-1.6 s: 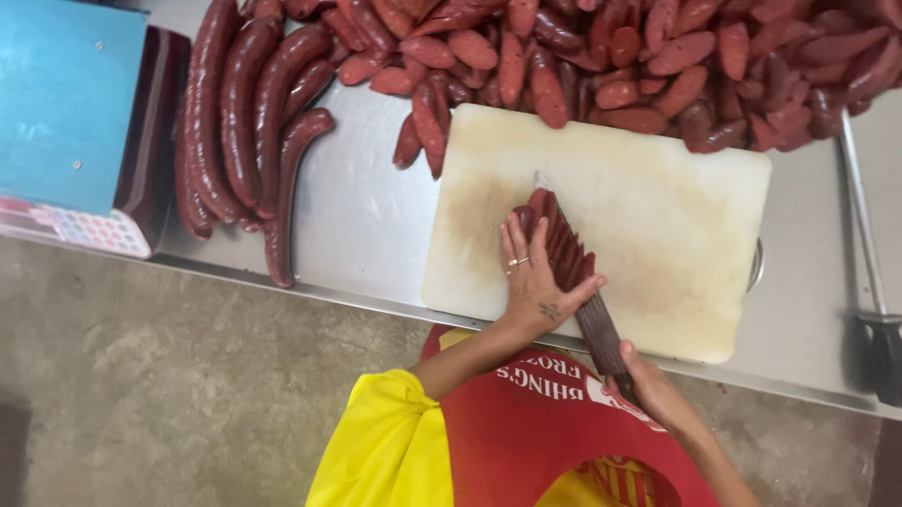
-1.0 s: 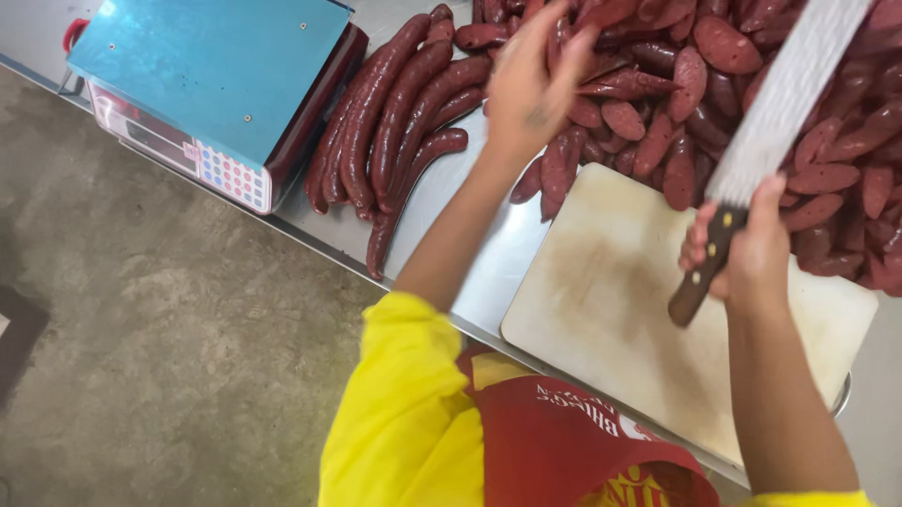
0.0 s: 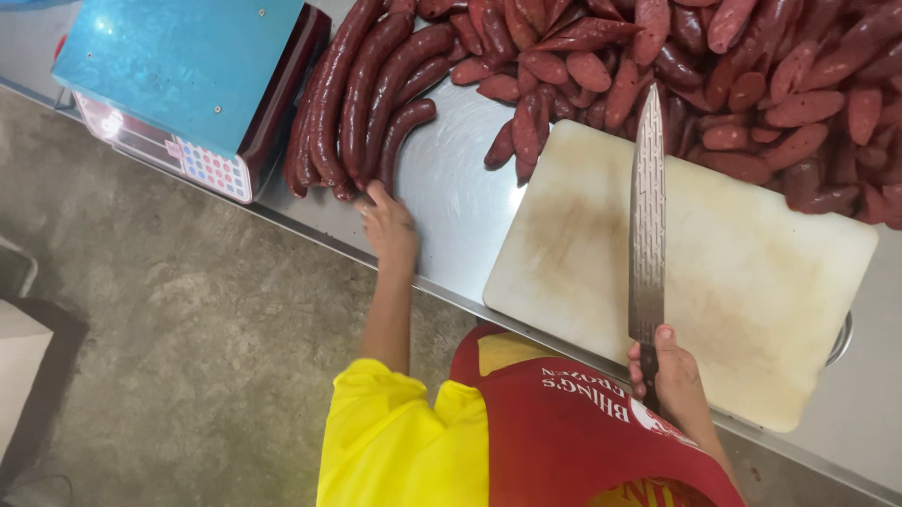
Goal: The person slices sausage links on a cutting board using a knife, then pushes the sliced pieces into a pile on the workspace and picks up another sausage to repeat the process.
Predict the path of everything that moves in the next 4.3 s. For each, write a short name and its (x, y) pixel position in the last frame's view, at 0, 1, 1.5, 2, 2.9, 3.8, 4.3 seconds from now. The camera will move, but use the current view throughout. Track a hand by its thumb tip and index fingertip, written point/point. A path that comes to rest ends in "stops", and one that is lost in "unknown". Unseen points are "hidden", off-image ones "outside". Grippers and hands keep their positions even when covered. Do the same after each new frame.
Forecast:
long knife with wooden handle: (647, 239) (710, 311) (686, 416) (610, 296) (605, 301) (675, 441) (592, 287)
curved dark red sausage: (389, 158) (616, 297) (603, 289) (601, 291) (597, 288) (603, 290) (604, 289)
left hand: (403, 203)/(378, 187) (620, 326)/(624, 295) (649, 354)/(657, 344) (639, 353)/(643, 344) (624, 338)/(625, 331) (625, 336)/(631, 325) (617, 332)/(623, 321)
right hand: (669, 325)/(634, 355) (753, 416)/(723, 433) outside (662, 365)/(667, 379) (651, 376)/(656, 382) outside (640, 365)/(643, 376)

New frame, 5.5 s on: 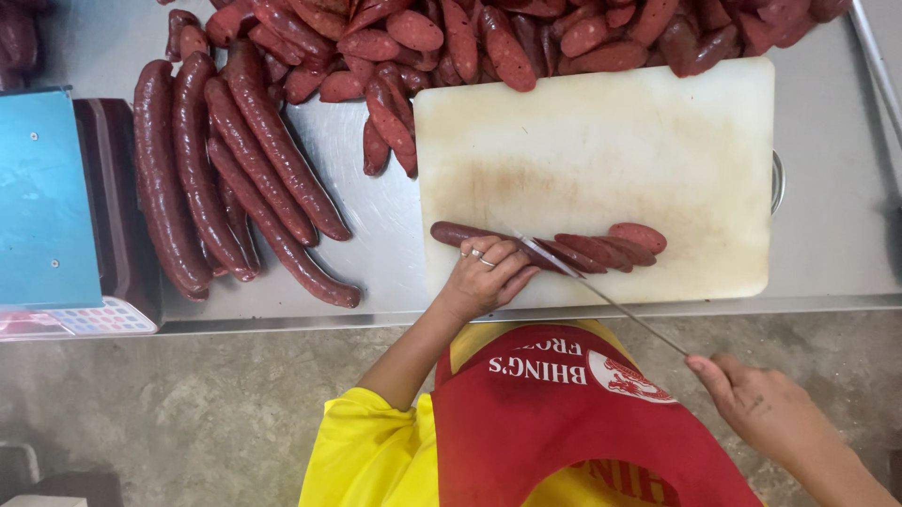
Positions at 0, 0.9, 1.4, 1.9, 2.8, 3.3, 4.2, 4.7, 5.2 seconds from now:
long knife with wooden handle: (620, 307) (586, 292) (574, 286) (440, 202) (443, 219) (668, 303) (571, 43) (763, 161) (722, 128)
curved dark red sausage: (543, 249) (547, 251) (562, 242) (565, 229) (557, 233) (565, 232) outside hidden hidden
thick dark red sausage: (280, 145) (280, 145) (280, 145) (280, 145) (280, 145) (280, 145) (280, 145) (280, 145) (256, 172)
left hand: (533, 268)/(527, 260) (515, 264)/(511, 253) (501, 260)/(498, 252) (493, 258)/(490, 249) (465, 250)/(459, 240) (485, 233)/(467, 212) outside (629, 251)/(655, 233) (295, 62)/(246, 42)
right hand: (699, 358)/(703, 369) (653, 341)/(676, 353) (659, 356)/(638, 326) (524, 264)/(521, 250) (513, 263)/(535, 289) (741, 334)/(742, 390) (634, 85)/(595, 160) (771, 232)/(696, 265) (721, 237)/(662, 266)

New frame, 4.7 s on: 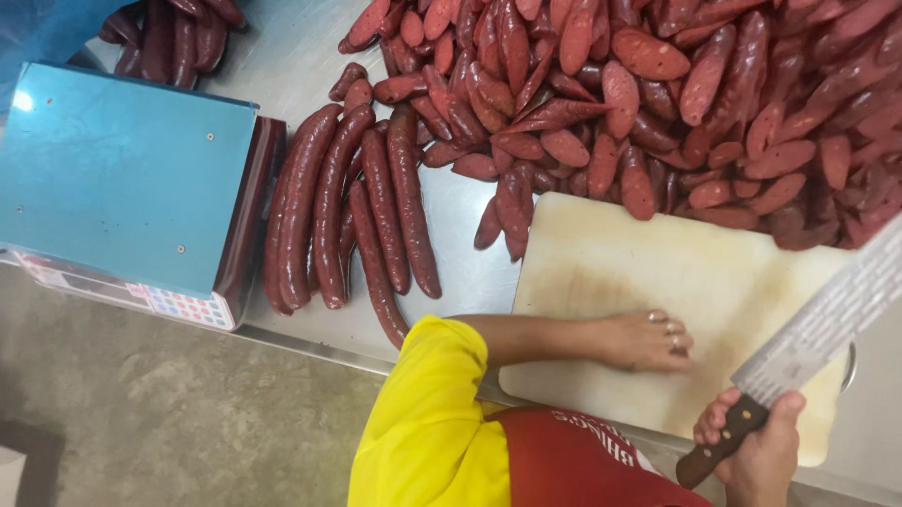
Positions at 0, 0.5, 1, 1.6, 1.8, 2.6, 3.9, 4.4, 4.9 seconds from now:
long knife with wooden handle: (810, 331) (782, 291) (789, 295) (716, 353) (686, 377) (679, 347) (700, 380) (703, 386) (727, 417)
thick dark red sausage: (409, 200) (391, 188) (532, 191) (618, 325) (602, 317) (601, 322) (608, 319) (617, 335) (623, 336)
ragged sausage end piece: hidden hidden hidden hidden hidden (693, 327) (742, 334) (886, 413) (886, 413)
left hand: (665, 367)/(694, 360) (442, 113)/(414, 86) (485, 226)/(487, 185) (647, 359)/(660, 335) (654, 364)/(668, 356) (651, 345)/(654, 320) (655, 344)/(663, 307) (676, 388)/(681, 358) (685, 386)/(686, 377)
right hand: (804, 396)/(725, 402) (758, 385)/(693, 392) (777, 417)/(718, 421) (768, 449)/(743, 462) (762, 463)/(759, 466) (684, 418)/(705, 437) (716, 457)/(676, 490) (738, 484)/(716, 496) (810, 493)/outside

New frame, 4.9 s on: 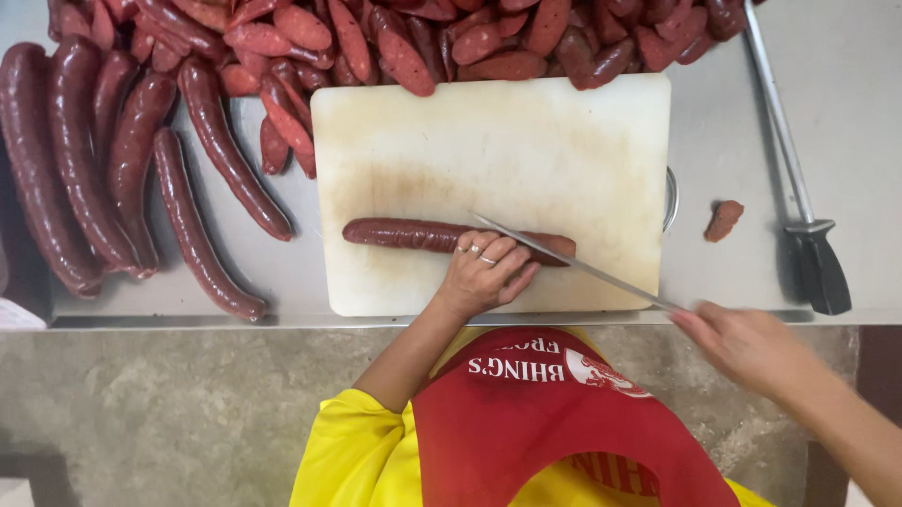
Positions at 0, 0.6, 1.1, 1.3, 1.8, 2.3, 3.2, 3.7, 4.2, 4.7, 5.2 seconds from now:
long knife with wooden handle: (599, 275) (629, 290) (476, 220) (593, 279) (541, 266) (585, 276) (562, 277) (525, 274) (551, 281) (446, 248) (545, 293)
thick dark red sausage: (459, 238) (463, 242) (447, 244) (450, 245) (446, 244) (441, 245) (440, 246) (451, 247) (452, 245) (446, 250) (449, 243)
left hand: (533, 264)/(526, 256) (539, 267)/(532, 259) (525, 271)/(517, 263) (511, 271)/(498, 261) (510, 269)/(499, 258) (485, 270)/(469, 259) (464, 270)/(444, 260) (466, 269)/(449, 260) (446, 267)/(424, 255) (436, 269)/(416, 261) (420, 270)/(400, 259)
right hand: (674, 318)/(696, 325) (709, 341)/(713, 355) (566, 274)/(579, 274) (654, 317)/(664, 327) (607, 314)/(619, 319) (658, 327)/(666, 336) (628, 321)/(638, 335) (593, 320)/(610, 323) (612, 319)/(631, 348) (518, 295)/(541, 305) (612, 337)/(634, 368)

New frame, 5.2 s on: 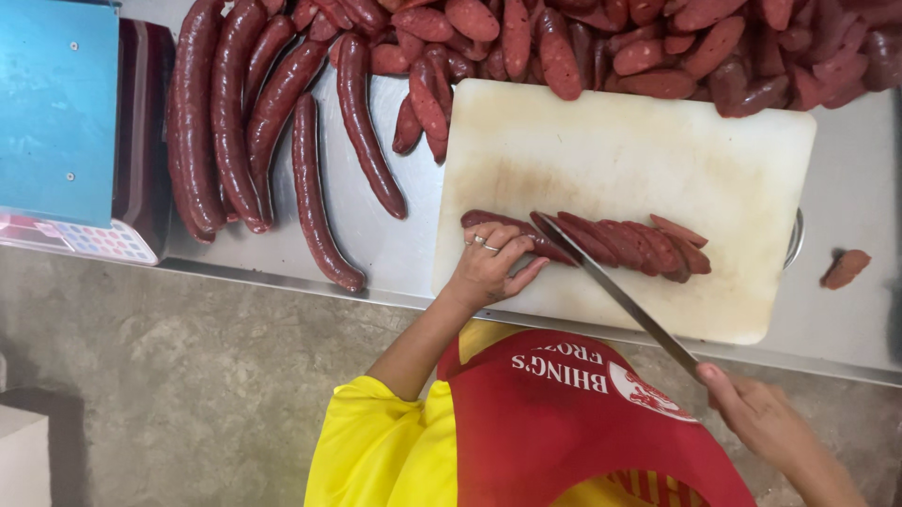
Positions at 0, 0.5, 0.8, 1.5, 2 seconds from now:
long knife with wooden handle: (634, 310) (512, 220) (589, 273) (483, 204) (605, 308)
left hand: (541, 260)/(529, 245) (539, 259)/(530, 247) (529, 252)/(520, 240) (525, 252)/(517, 240) (503, 247)/(497, 233)
right hand: (707, 364)/(717, 400) (583, 279)/(602, 301) (653, 316)/(662, 335) (566, 277)/(567, 268) (677, 367)/(690, 400)

